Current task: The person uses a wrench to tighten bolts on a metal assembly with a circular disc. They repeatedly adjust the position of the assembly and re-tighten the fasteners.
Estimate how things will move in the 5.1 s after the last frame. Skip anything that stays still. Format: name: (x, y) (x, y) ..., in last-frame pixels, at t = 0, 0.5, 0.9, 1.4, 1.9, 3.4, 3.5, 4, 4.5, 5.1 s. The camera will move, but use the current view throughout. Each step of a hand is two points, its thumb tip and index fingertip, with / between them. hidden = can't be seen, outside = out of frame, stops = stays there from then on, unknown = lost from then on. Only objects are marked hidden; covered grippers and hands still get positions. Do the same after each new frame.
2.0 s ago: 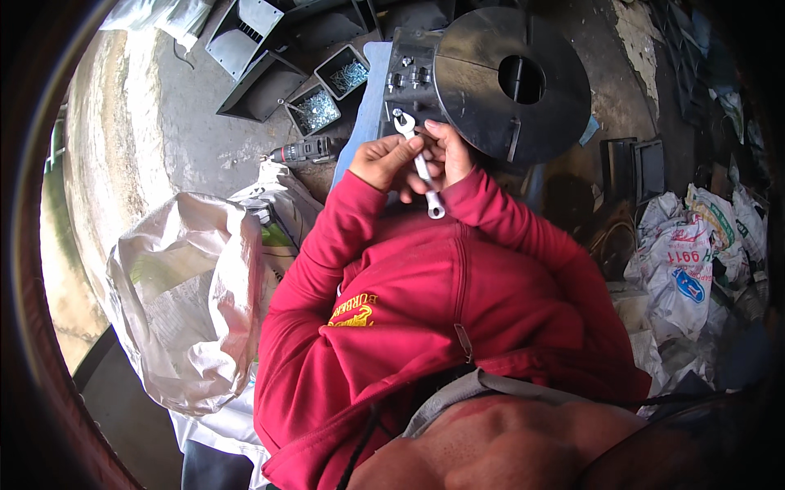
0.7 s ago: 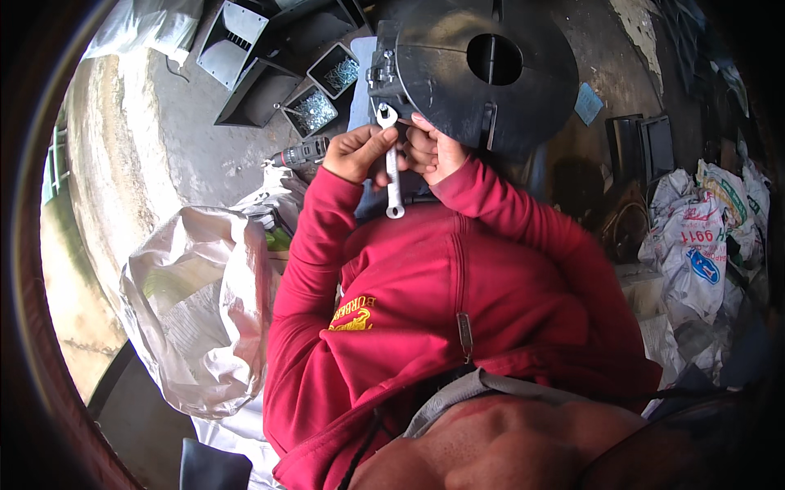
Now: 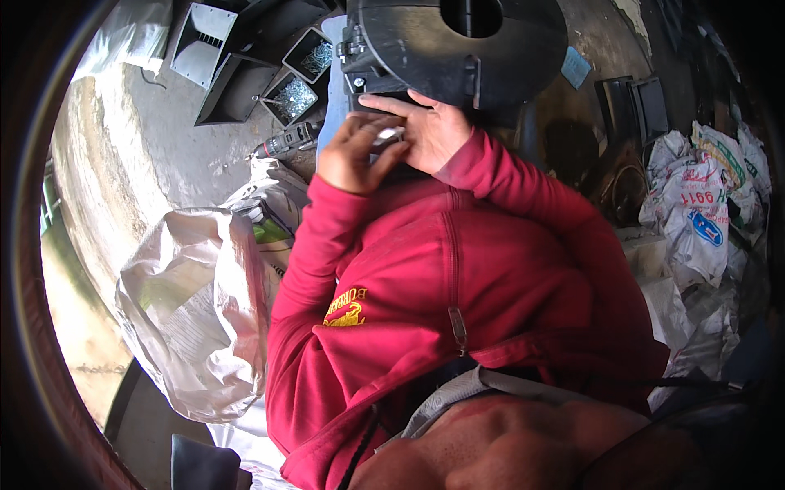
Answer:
silver combination wrench: (385, 136) (445, 147) (265, 87) (287, 110) (284, 71) (419, 167) (412, 167) (490, 123) (513, 121) (503, 122)
black metal assembly with circular disc: (442, 49) (432, 53) (455, 51) (479, 74) (473, 63) (430, 41) (433, 41) (438, 37) (450, 33) (451, 32)
left hand: (393, 144)/(392, 125) (446, 157)/(444, 140) (282, 88)/(281, 89) (319, 108)/(313, 107) (299, 75)/(300, 76) (427, 182)/(434, 175) (425, 183)/(434, 174) (485, 111)/(518, 98) (501, 109)/(529, 99) (514, 101)/(535, 92)
right hand: (418, 87)/(367, 100) (482, 124)/(435, 108) (472, 132)/(438, 123) (499, 140)/(474, 137) (492, 119)/(449, 111) (518, 96)/(505, 98) (523, 95)/(508, 100) (523, 96)/(517, 110) (520, 98)/(508, 106) (515, 95)/(495, 100)

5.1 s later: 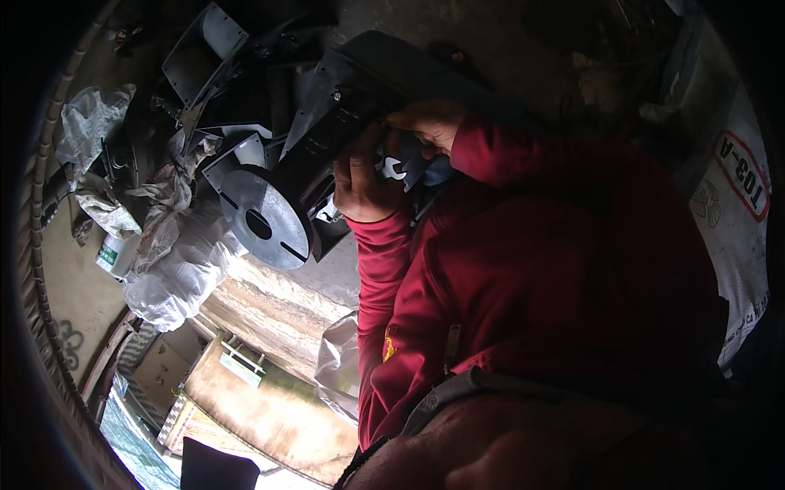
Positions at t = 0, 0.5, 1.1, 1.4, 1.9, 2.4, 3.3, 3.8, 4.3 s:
silver combination wrench: (388, 168) (388, 157) (373, 183) (377, 197) (386, 200) (390, 189) (415, 201) (382, 220) (390, 212)
black metal assembly with circular disc: (307, 165) (306, 177) (300, 196) (301, 204) (303, 205) (304, 199) (307, 191) (321, 181) (325, 175)
left hand: (384, 138)/(374, 125) (390, 145)/(375, 130) (374, 186)/(359, 168) (376, 192)/(358, 177) (384, 186)/(363, 172) (379, 193)/(365, 167) (399, 193)/(390, 175) (381, 194)/(362, 197) (385, 188)/(364, 189)
right hand: (391, 120)/(393, 132) (388, 123)/(394, 140) (379, 161)/(386, 170) (384, 161)/(388, 170) (386, 162)/(390, 171) (383, 158)/(392, 169) (392, 153)/(398, 158) (393, 150)/(410, 149) (400, 148)/(410, 144)

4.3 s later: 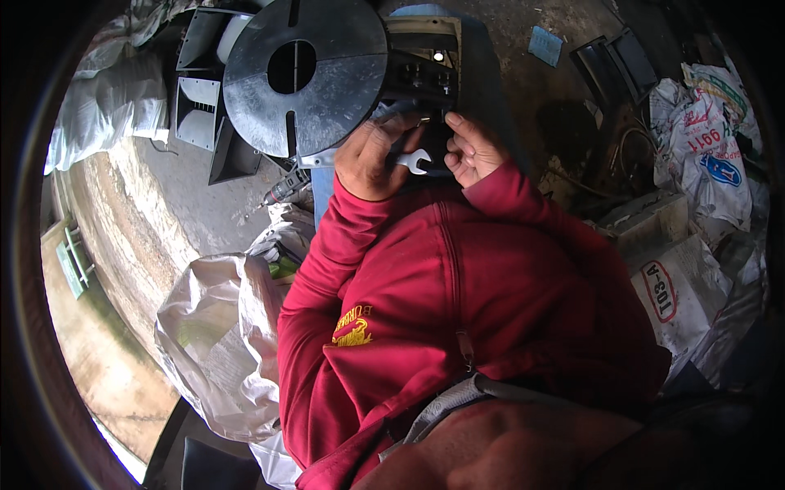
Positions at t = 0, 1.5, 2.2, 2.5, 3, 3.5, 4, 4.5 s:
silver combination wrench: (406, 160) (389, 174) (417, 125) (418, 119) (433, 120) (446, 126) (440, 120) (444, 113)
black metal assembly with circular disc: (358, 83) (334, 86) (338, 86) (341, 84) (341, 83) (342, 83) (344, 79) (355, 79)
left hand: (413, 137)/(411, 121) (386, 196)/(383, 175) (379, 163)/(404, 127) (384, 156)/(407, 120) (424, 125)/(423, 108) (428, 130)/(430, 108) (432, 128)/(428, 111) (430, 126)/(430, 103)
right hand: (454, 118)/(456, 121) (438, 116)/(438, 124) (445, 116)/(447, 125) (445, 115)/(449, 129) (447, 114)/(447, 125) (452, 113)/(442, 118) (454, 113)/(451, 124) (456, 112)/(450, 122)

